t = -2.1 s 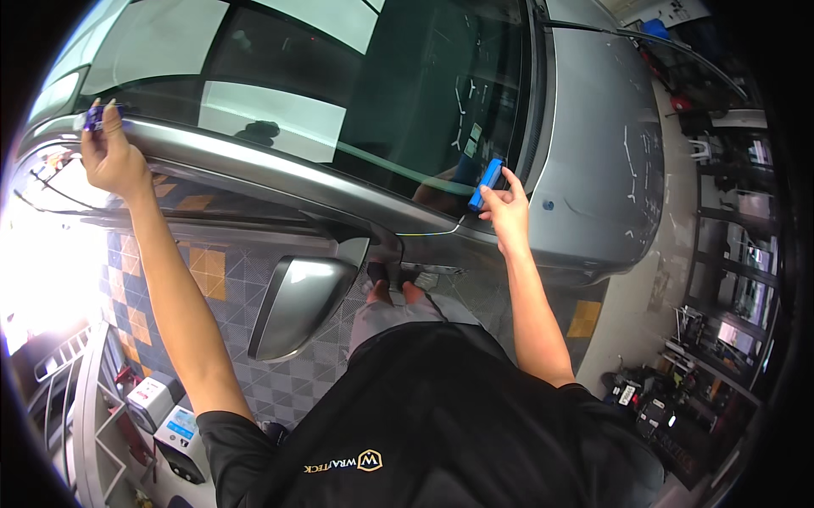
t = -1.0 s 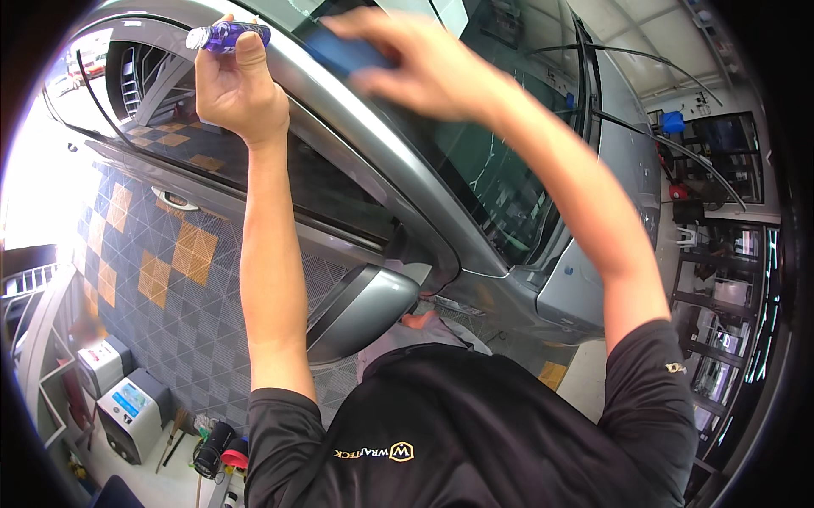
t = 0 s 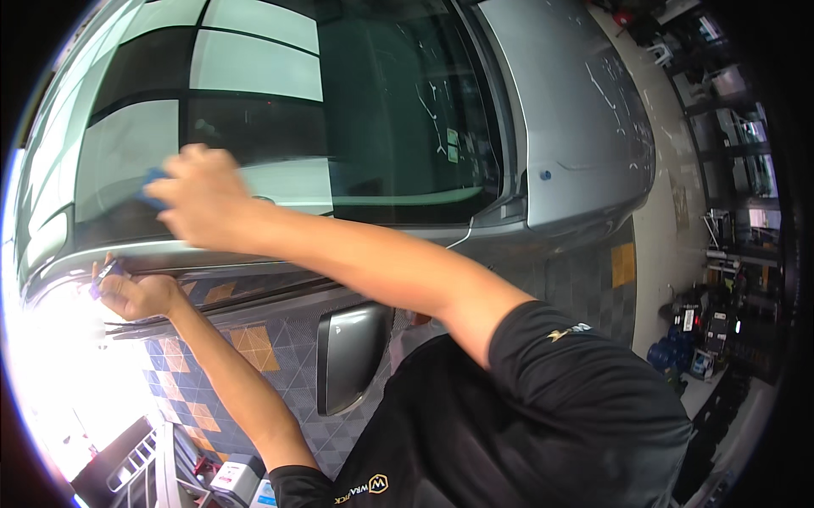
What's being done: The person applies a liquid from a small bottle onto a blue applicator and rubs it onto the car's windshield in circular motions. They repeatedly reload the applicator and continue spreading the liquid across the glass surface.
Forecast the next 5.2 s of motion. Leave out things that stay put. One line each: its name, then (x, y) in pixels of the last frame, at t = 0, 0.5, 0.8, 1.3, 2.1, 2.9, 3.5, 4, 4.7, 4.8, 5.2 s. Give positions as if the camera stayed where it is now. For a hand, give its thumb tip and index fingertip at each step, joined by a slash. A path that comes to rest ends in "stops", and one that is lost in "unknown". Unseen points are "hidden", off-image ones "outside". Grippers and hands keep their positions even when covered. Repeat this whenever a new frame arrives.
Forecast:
small purple bottle: (107, 276) (103, 262) (102, 256) (109, 265) (101, 290) (102, 296) (112, 288) (119, 311) (117, 301) (118, 293) (120, 293)
blue applicator block: (156, 188) (473, 171) (160, 110) (503, 168) (434, 96) (179, 75) (379, 58) (158, 73) outside outside outside
left hand: (99, 278)/(101, 258) (96, 267)/(97, 251) (97, 251)/(100, 238) (101, 265)/(103, 256) (90, 291)/(100, 276) (91, 296)/(100, 289) (103, 291)/(107, 281) (116, 314)/(113, 306) (113, 305)/(111, 294) stops
right hand: (172, 216)/(167, 192) (459, 173)/(478, 164) (173, 149)/(172, 123) (486, 169)/(499, 164) (428, 109)/(433, 92) (184, 106)/(181, 82) (382, 71)/(382, 52) (190, 77)/(171, 72) outside outside (158, 18)/(153, 17)

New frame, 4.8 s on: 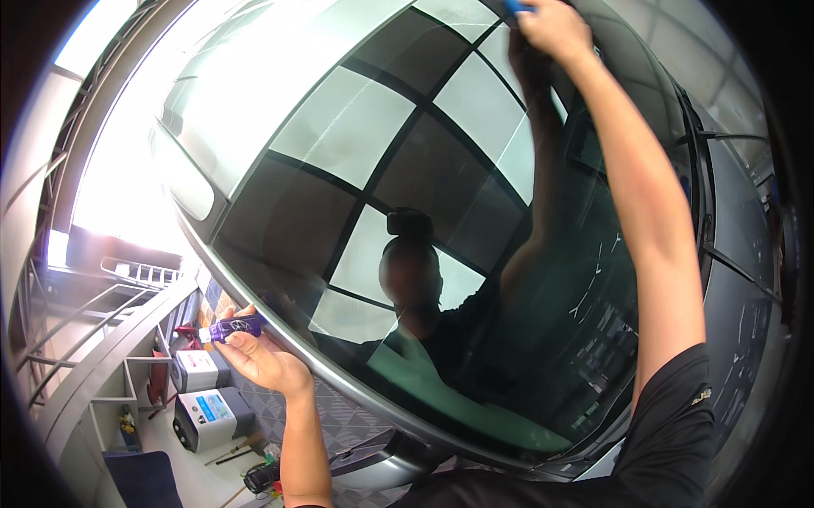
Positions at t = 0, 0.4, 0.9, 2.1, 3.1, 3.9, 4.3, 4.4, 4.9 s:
small purple bottle: (233, 329) (235, 333) (237, 333) (231, 337) (227, 330) (230, 305) (221, 295) (222, 293) (212, 286)
blue applicator block: (519, 6) (449, 16) (384, 40) (336, 311) (524, 80) (510, 419) (507, 324) (498, 431) (543, 401)
left hand: (224, 341)/(228, 312) (229, 347)/(230, 317) (233, 344)/(231, 315) (230, 346)/(227, 320) (224, 337)/(222, 313) (222, 310)/(232, 292) (212, 299)/(219, 281) (211, 297)/(216, 279) (200, 288)/(208, 271)
right hand: (508, 15)/(506, 6) (430, 43)/(423, 32) (374, 72)/(376, 65) (395, 298)/(373, 288) (542, 120)/(524, 91) (530, 416)/(509, 420) (523, 351)/(511, 342) (521, 431)/(505, 434) (547, 415)/(558, 404)

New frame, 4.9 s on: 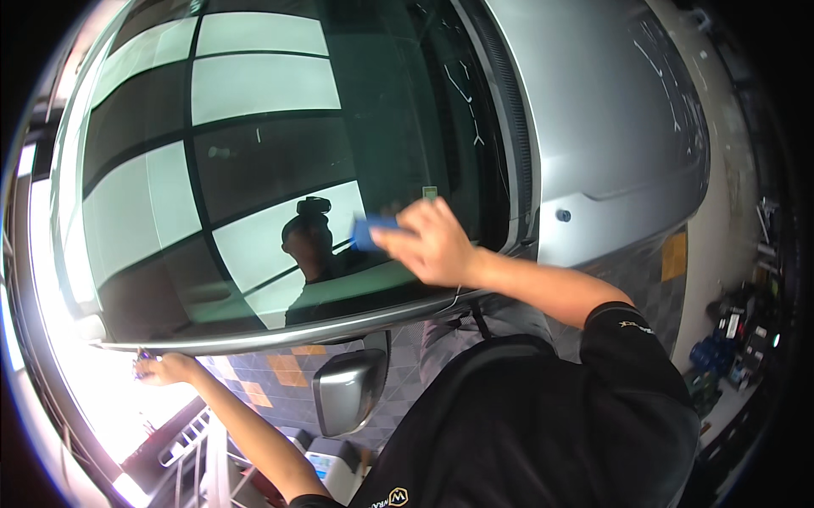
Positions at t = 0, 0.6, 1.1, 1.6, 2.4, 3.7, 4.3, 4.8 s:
small purple bottle: (142, 362) (148, 374) (149, 379) (158, 380) (164, 375) (173, 393) stops
blue applicator block: (375, 234) (470, 108) (454, 13) outside outside (110, 110) (130, 75) (122, 65)
left hand: (135, 369)/(137, 357) (136, 376)/(140, 368) (142, 381)/(146, 369) (155, 389)/(155, 374) (163, 384)/(155, 368) (171, 396)/(166, 382) (173, 398)/(167, 379) (167, 393)/(165, 376)
right hand: (405, 240)/(389, 224) (471, 125)/(468, 110) (448, 23)/(452, 13) outside outside (126, 97)/(125, 89) (137, 71)/(134, 62) (124, 56)/(117, 54)

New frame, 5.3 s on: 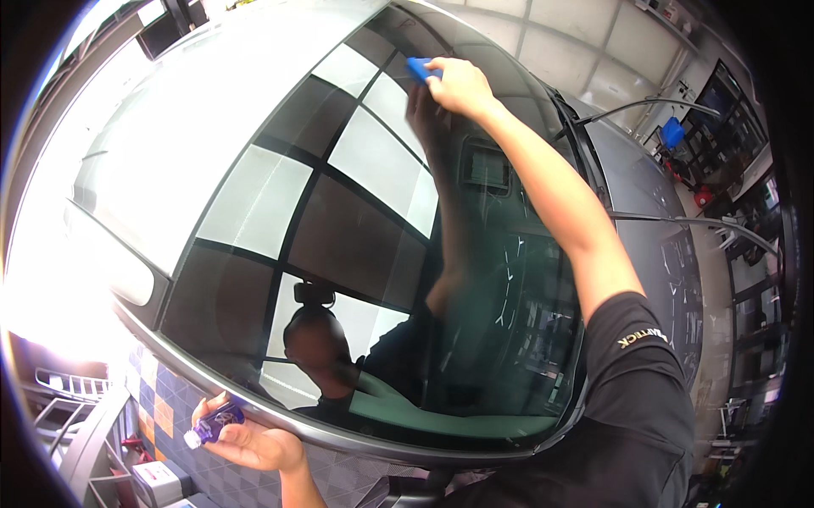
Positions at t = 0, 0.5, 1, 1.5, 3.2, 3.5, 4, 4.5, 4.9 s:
small purple bottle: (216, 424) (212, 412) (191, 400) (173, 390) (201, 405) (208, 395) (211, 410) (220, 398) (225, 397)
blue applicator block: (424, 70) (502, 106) (545, 147) (584, 194) (492, 239) (471, 168) (390, 105) (326, 84) (350, 74)
left hand: (216, 435)/(200, 403) (208, 427)/(197, 398) (186, 408)/(178, 383) (171, 399)/(164, 380) (199, 414)/(194, 382) (205, 406)/(200, 373) (214, 418)/(204, 386) (219, 418)/(208, 385) (229, 409)/(216, 373)
right hand: (426, 81)/(425, 69) (493, 116)/(491, 110) (536, 151)/(537, 147) (572, 197)/(575, 189) (504, 251)/(511, 231) (481, 194)/(486, 179) (407, 133)/(409, 124) (332, 116)/(338, 103) (351, 94)/(349, 84)

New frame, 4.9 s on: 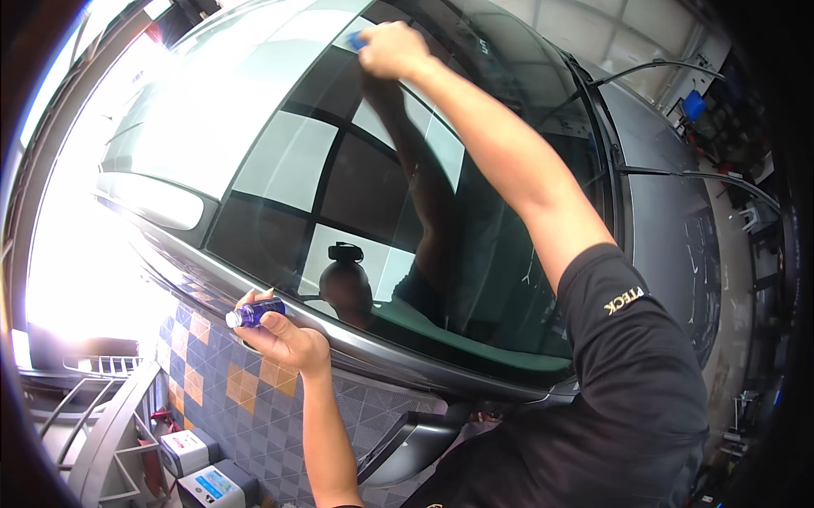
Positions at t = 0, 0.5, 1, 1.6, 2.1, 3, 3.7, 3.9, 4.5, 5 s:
small purple bottle: (257, 314) (249, 310) (537, 364) (609, 364) (602, 335) (551, 331) (203, 270) (201, 270) (179, 324) (197, 338)
blue applicator block: (359, 41) (512, 304) (577, 375) (600, 359) (596, 357) (602, 358) (627, 243) (623, 226) (595, 161) (510, 60)
left hand: (260, 320)/(250, 295) (259, 310)/(246, 291) (526, 369)/(547, 348) (585, 373)/(628, 355) (578, 342)/(623, 326) (558, 347)/(555, 318) (209, 268)/(199, 253) (205, 266)/(200, 252) (178, 323)/(170, 302) (197, 339)/(185, 312)
right hand: (362, 57)/(359, 49) (525, 316)/(511, 280) (603, 376)/(572, 351) (623, 360)/(595, 339) (618, 356)/(592, 336) (621, 357)/(603, 342) (638, 248)/(627, 245) (632, 230)/(622, 228) (595, 154)/(595, 158) (510, 70)/(517, 71)

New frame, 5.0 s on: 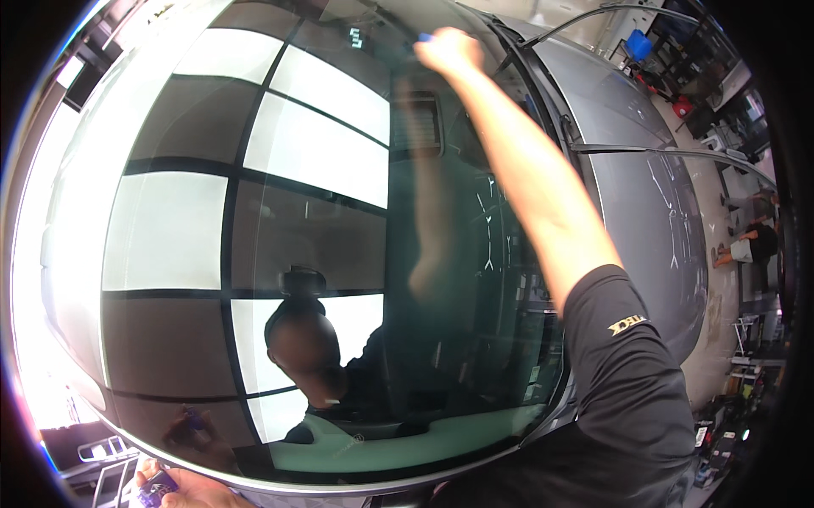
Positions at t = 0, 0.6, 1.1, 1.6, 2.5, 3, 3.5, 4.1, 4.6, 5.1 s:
small purple bottle: (155, 490) (159, 477) (163, 467) (170, 482) (167, 455) (156, 454) (146, 465) (152, 501) (140, 463) (130, 456)
blue applicator block: (425, 39) (477, 67) (397, 41) (277, 29) (217, 96) (167, 159) (113, 304) (161, 422) (239, 411) (234, 393)
left hand: (155, 496)/(137, 467) (161, 489)/(137, 459) (173, 487)/(147, 460) (184, 495)/(151, 457) (185, 451)/(149, 449) (172, 450)/(141, 452) (149, 458)/(131, 464) (153, 493)/(139, 500) (142, 455)/(125, 460) (136, 447)/(119, 448)
right hand: (425, 53)/(436, 51) (474, 81)/(478, 78) (311, 49)/(319, 45) (275, 50)/(267, 38) (225, 119)/(212, 101) (173, 185)/(178, 153) (133, 321)/(123, 297) (182, 422)/(158, 416) (273, 412)/(235, 411) (269, 405)/(238, 397)

